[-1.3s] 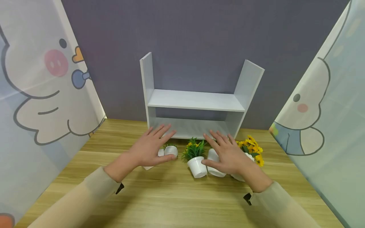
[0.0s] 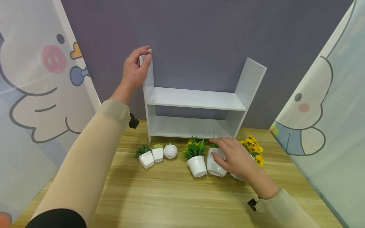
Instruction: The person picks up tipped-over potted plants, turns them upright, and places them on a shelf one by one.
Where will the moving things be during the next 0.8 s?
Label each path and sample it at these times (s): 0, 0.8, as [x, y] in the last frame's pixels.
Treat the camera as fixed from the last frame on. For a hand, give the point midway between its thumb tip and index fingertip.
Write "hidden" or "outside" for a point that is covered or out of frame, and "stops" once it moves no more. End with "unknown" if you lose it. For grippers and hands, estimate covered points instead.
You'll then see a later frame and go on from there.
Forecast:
right hand: [212, 150] [234, 148]

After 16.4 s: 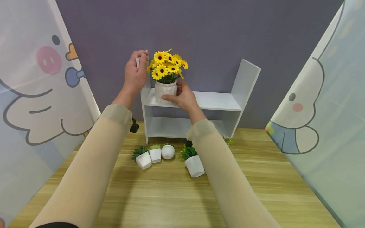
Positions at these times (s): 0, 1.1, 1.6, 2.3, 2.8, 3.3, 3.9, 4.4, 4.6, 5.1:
red flowers in round white pot: [228, 142] [228, 142] [228, 142] [228, 142] [228, 142] [228, 142] [218, 157] [218, 157] [218, 157] [221, 155]

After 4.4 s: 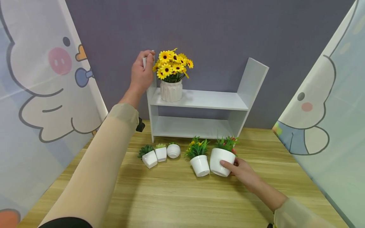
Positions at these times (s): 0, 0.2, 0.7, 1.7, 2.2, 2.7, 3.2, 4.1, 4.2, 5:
red flowers in round white pot: [223, 156] [223, 156] [226, 155] [226, 153] [225, 154] [225, 154] [229, 148] [222, 113] [221, 109] [210, 88]
right hand: [225, 164] [225, 164] [229, 162] [229, 161] [229, 161] [227, 159] [230, 154] [222, 120] [221, 117] [212, 97]

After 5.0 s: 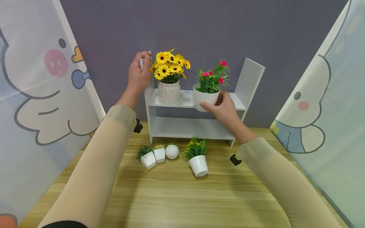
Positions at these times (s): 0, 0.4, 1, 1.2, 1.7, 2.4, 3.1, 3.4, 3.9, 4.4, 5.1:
red flowers in round white pot: [208, 89] [204, 85] [201, 83] stops
right hand: [209, 97] [206, 94] [203, 91] [202, 91] [199, 91] [205, 90] [221, 114] [221, 137] [218, 161] [210, 167] [200, 167]

